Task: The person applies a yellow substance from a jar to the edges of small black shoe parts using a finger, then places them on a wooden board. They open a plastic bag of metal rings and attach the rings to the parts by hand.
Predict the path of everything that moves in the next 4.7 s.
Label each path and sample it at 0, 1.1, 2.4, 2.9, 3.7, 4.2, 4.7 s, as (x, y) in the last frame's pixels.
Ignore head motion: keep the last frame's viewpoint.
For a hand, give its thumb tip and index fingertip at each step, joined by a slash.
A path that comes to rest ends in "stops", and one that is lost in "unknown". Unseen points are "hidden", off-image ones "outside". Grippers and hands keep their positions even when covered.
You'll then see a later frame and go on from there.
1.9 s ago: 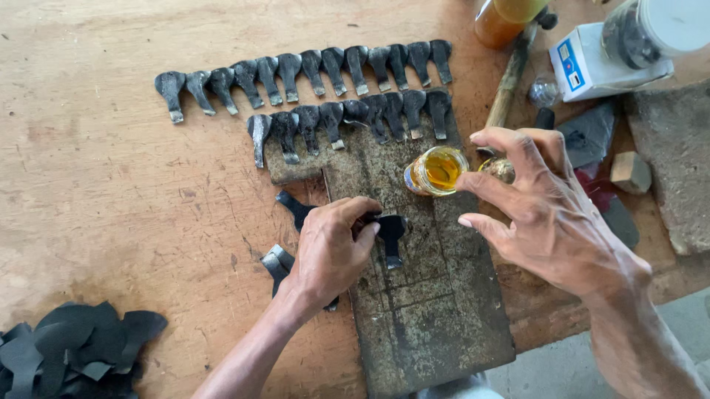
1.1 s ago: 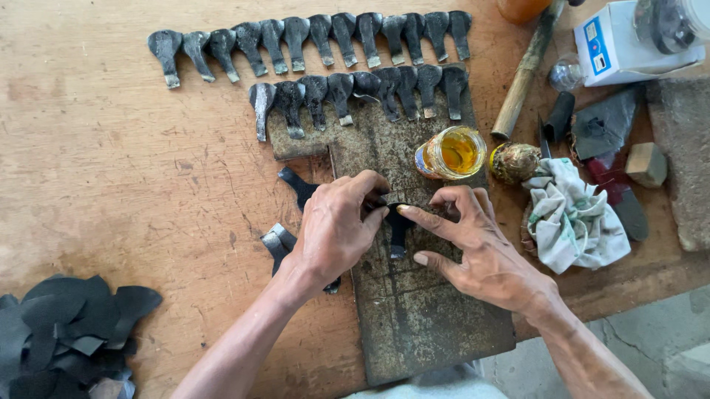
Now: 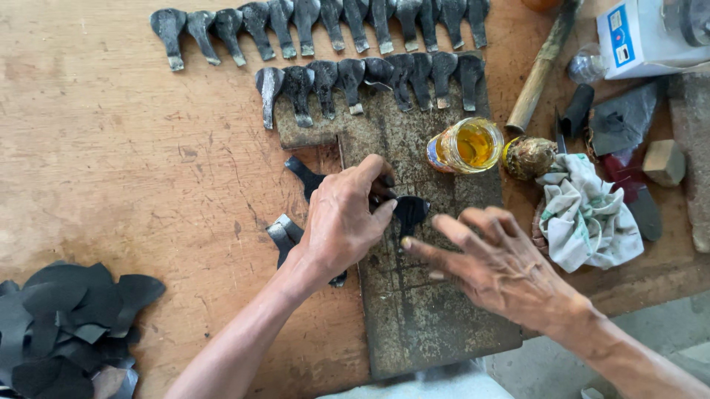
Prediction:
black leather shoe part: (409, 215) (407, 220) (410, 213) (410, 214) (276, 123) (258, 95) (247, 95)
left hand: (394, 201)/(383, 178) (390, 201)/(382, 181) (392, 202)/(382, 179) (393, 203)/(383, 178) (257, 121)/(243, 97) (239, 86)/(225, 72) (293, 155)/(297, 150)
right hand: (441, 276)/(412, 244) (431, 250)/(412, 209) (434, 283)/(408, 243) (425, 264)/(404, 217) (422, 288)/(405, 257) (414, 272)/(394, 229) (431, 269)/(393, 219)

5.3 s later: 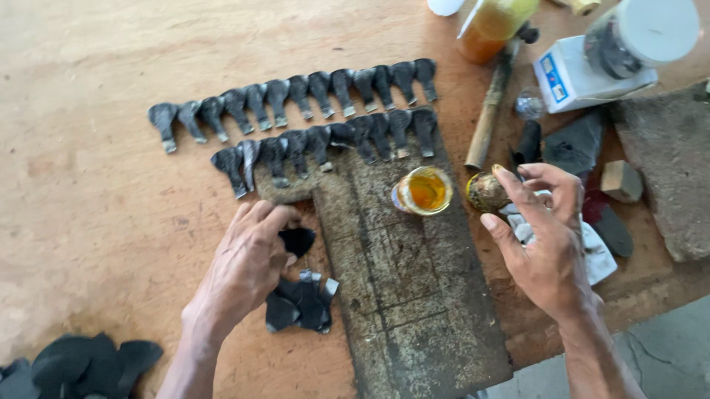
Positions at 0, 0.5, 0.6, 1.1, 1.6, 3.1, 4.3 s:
black leather shoe part: (296, 239) (423, 287) (468, 287) (464, 277) (460, 266) (400, 261) (398, 258)
left hand: (289, 257)/(297, 223) (406, 305)/(399, 298) (451, 311)/(437, 300) (451, 267)/(462, 253) (439, 278)/(455, 257) (384, 246)/(391, 233) (387, 243)/(386, 217)
right hand: (483, 221)/(498, 174) (484, 214)/(484, 181) (485, 215)/(486, 187) (481, 215)/(523, 175) (478, 221)/(519, 170) (448, 237)/(449, 201) (430, 301)/(404, 271)

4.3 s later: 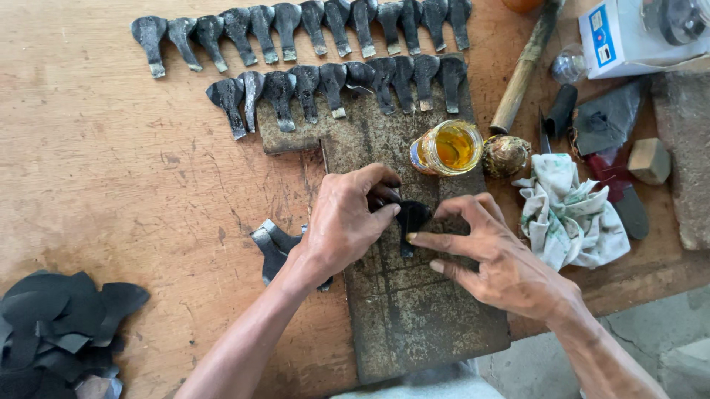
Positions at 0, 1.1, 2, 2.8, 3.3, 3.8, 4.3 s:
right hand: (432, 269)/(409, 237) (436, 262)/(411, 229) (440, 284)/(413, 248) (444, 286)/(416, 256) (436, 259)/(417, 223) (466, 235)/(474, 178) (457, 210)/(454, 160)

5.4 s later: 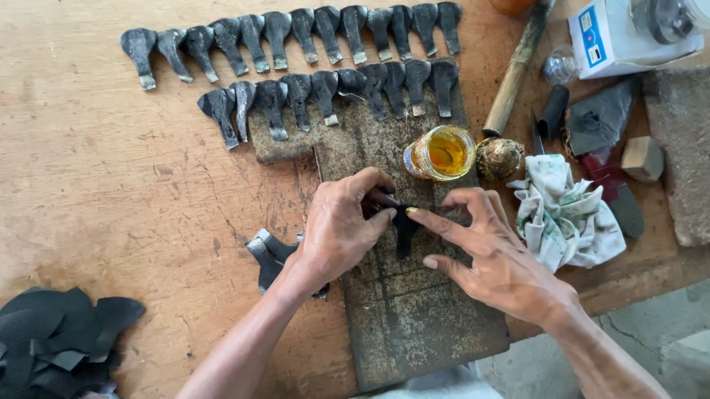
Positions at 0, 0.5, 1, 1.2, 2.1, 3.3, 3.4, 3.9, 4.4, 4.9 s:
black leather shoe part: (406, 226) (408, 224) (408, 222) (408, 222) (417, 229) (195, 117) stops
black leather shoe part: hidden hidden hidden hidden hidden hidden hidden (312, 219) (317, 222) (394, 231)
left hand: (390, 211)/(388, 187) (390, 210)/(390, 186) (390, 210)/(390, 186) (391, 210)/(391, 187) (398, 221)/(403, 194) (190, 97)/(170, 75) (228, 127)/(223, 106) (327, 250)/(323, 208) (310, 239)/(318, 214) (375, 229)/(385, 211)
right hand: (434, 267)/(414, 217) (452, 277)/(409, 252) (452, 282)/(409, 258) (441, 283)/(404, 256) (440, 294)/(428, 270) (371, 276)/(349, 236) (373, 277)/(353, 233) (397, 283)/(383, 241) (466, 235)/(467, 169) (452, 205)/(444, 159)

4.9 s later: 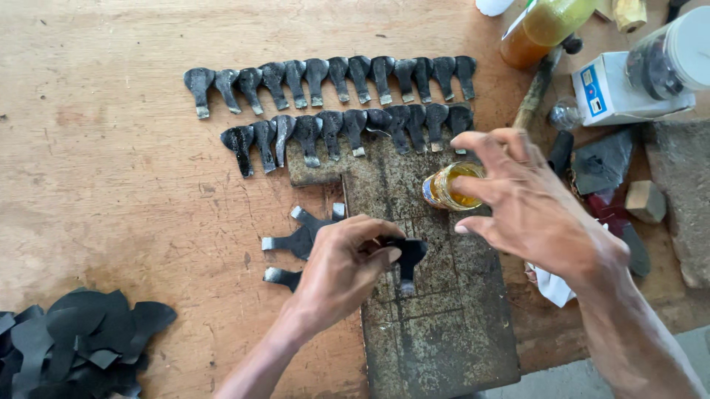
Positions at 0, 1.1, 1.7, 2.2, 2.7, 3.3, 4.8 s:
black leather shoe part: (408, 258) (407, 258) (409, 255) (409, 253) (405, 257) (407, 253) (225, 147)
left hand: (391, 255)/(401, 239) (390, 242)/(392, 220) (390, 241)/(392, 209) (390, 241)/(389, 211) (391, 243)/(390, 213) (392, 240)/(390, 214) (216, 142)/(201, 124)
right hand: (464, 236)/(457, 193) (423, 300)/(406, 244) (435, 316)/(410, 282) (441, 311)/(408, 284) (432, 284)/(412, 248) (429, 306)/(407, 265) (369, 305)/(351, 274)

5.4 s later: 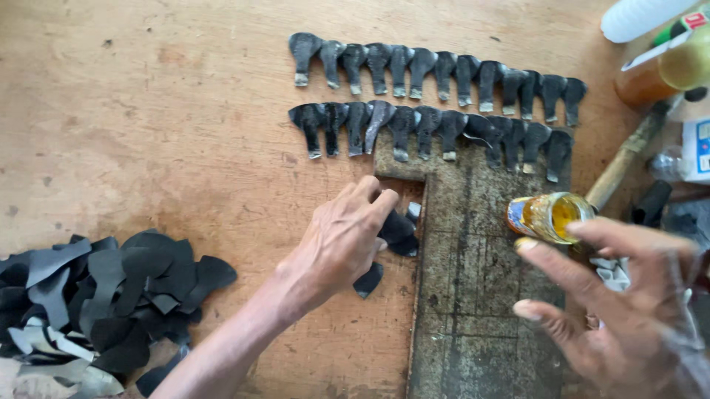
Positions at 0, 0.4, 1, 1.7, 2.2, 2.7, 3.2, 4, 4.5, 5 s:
black leather shoe part: (396, 229) (405, 225) (455, 239) (498, 280) (498, 282) (496, 279) (499, 280) (494, 280) (495, 277) (371, 229)
left hand: (372, 238)/(384, 215) (359, 236)/(403, 209) (410, 243)/(411, 244) (449, 256)/(455, 245) (454, 260)/(463, 243) (452, 258)/(459, 246) (458, 259)/(461, 230) (455, 258)/(457, 232) (457, 260)/(473, 248) (355, 230)/(369, 225)
right hand: (520, 318)/(525, 261) (544, 296)/(561, 238) (538, 278)/(554, 228) (556, 356)/(594, 307) (470, 326)/(469, 266) (466, 341)/(454, 299) (476, 341)/(456, 302) (473, 328)/(467, 280) (479, 356)/(468, 316) (440, 326)/(433, 289)

